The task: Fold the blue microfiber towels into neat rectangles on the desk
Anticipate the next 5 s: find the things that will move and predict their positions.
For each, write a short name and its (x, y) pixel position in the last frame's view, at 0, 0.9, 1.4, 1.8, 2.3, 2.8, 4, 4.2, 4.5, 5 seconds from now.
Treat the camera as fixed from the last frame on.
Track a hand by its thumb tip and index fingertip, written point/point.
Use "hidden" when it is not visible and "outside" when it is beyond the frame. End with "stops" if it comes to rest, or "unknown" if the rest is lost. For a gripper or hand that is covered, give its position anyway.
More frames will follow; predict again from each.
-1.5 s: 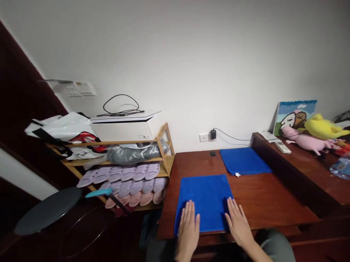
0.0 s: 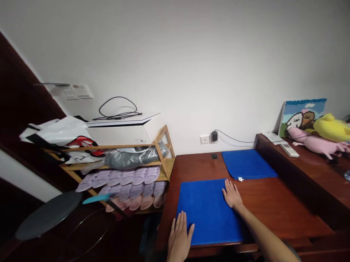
left hand: (193, 223)/(189, 208) (186, 188)/(182, 181) (206, 187)/(204, 179) (228, 196)/(223, 186) (228, 196)/(224, 185) (217, 204)/(213, 191) (235, 216)/(232, 200) (216, 219)/(211, 203) (187, 221)/(180, 207) (190, 220)/(182, 205)
right hand: (222, 187)/(225, 180) (223, 188)/(225, 180) (223, 188)/(225, 180) (226, 189)/(226, 180) (228, 200)/(227, 189) (227, 200)/(228, 190) (230, 214)/(228, 201) (229, 212)/(230, 199) (229, 212)/(230, 199) (231, 227)/(231, 211)

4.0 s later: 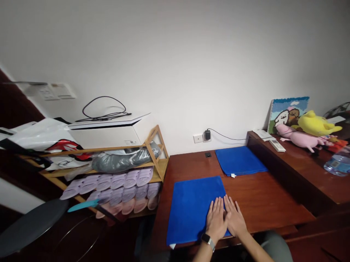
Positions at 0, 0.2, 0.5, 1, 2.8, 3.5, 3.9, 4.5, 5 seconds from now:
blue microfiber towel: (197, 207) (197, 207) (197, 207) (197, 207) (205, 216) (253, 230) (246, 157) (240, 154) (239, 156)
left hand: (228, 213)/(225, 198) (210, 217)/(206, 201) (181, 222)/(174, 208) (184, 220)/(176, 206) unknown
right hand: (223, 211)/(222, 198) (223, 209)/(223, 197) (223, 209)/(224, 197) (224, 223)/(225, 208) (248, 236)/(238, 229) (296, 195)/(288, 189) (270, 136)/(267, 135) (265, 160)/(260, 160) (265, 169)/(261, 167)

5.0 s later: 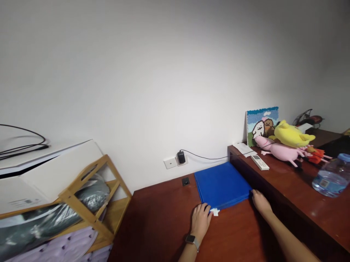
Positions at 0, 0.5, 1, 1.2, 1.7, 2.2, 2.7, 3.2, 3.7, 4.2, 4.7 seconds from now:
blue microfiber towel: (221, 186) (215, 215) outside outside stops
stack of flat blue towels: (223, 193) (217, 222) outside hidden hidden hidden hidden hidden hidden hidden hidden
left hand: (210, 211)/(211, 207) (192, 256)/(196, 253) unknown
right hand: (256, 196)/(250, 192) (255, 231)/(252, 225) outside outside/(234, 247) outside/(233, 254) outside/(234, 253) (229, 246)/(228, 227) (227, 243)/(225, 225) (227, 243)/(226, 225) (218, 224)/(220, 210) (219, 225)/(219, 211)

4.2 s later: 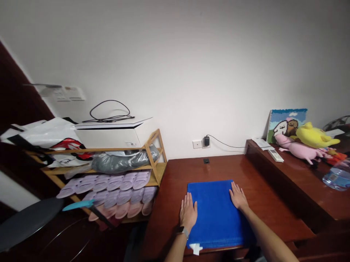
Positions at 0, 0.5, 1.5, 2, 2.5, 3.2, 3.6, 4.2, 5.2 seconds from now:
left hand: (194, 200)/(190, 192) (228, 190)/(225, 181) (209, 186)/(207, 178) (209, 186)/(206, 179) (202, 191)/(200, 181) (201, 198)/(197, 189) (195, 200)/(191, 191) (234, 207)/(230, 197) (217, 209)/(215, 198)
right hand: (229, 188)/(231, 181) (230, 189)/(230, 182) (230, 188)/(230, 181) (230, 188)/(231, 181) (232, 192)/(232, 184) (234, 197)/(234, 189) (234, 200)/(235, 191) (235, 205)/(235, 195) (239, 215)/(239, 203)

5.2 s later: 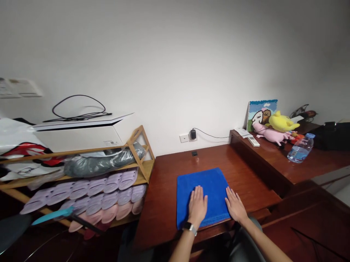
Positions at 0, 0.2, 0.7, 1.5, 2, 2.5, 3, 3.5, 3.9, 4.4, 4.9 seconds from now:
left hand: (206, 196)/(203, 187) (227, 199)/(223, 188) (178, 211)/(175, 201) (195, 193)/(191, 185) (186, 195)/(182, 187) (220, 185)/(217, 177) (184, 188)/(180, 181) (184, 188)/(181, 181) (215, 177)/(213, 170) (179, 186)/(177, 180) (190, 222)/(191, 208)
right hand: (226, 198)/(226, 188) (226, 199)/(226, 189) (226, 198)/(227, 189) (226, 199)/(226, 189) (220, 184)/(221, 177) (221, 185)/(221, 178) (221, 185)/(221, 178) (216, 177)/(217, 171) stops

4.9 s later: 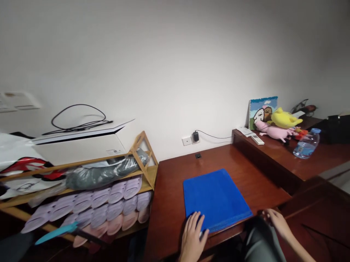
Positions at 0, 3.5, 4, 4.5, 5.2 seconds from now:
bundle of folded blue towels: hidden hidden hidden (315, 231) (175, 160)
left hand: (200, 228)/(201, 214) (192, 213)/(189, 205) (192, 214)/(190, 206) (173, 201)/(171, 195) (168, 207)/(170, 197)

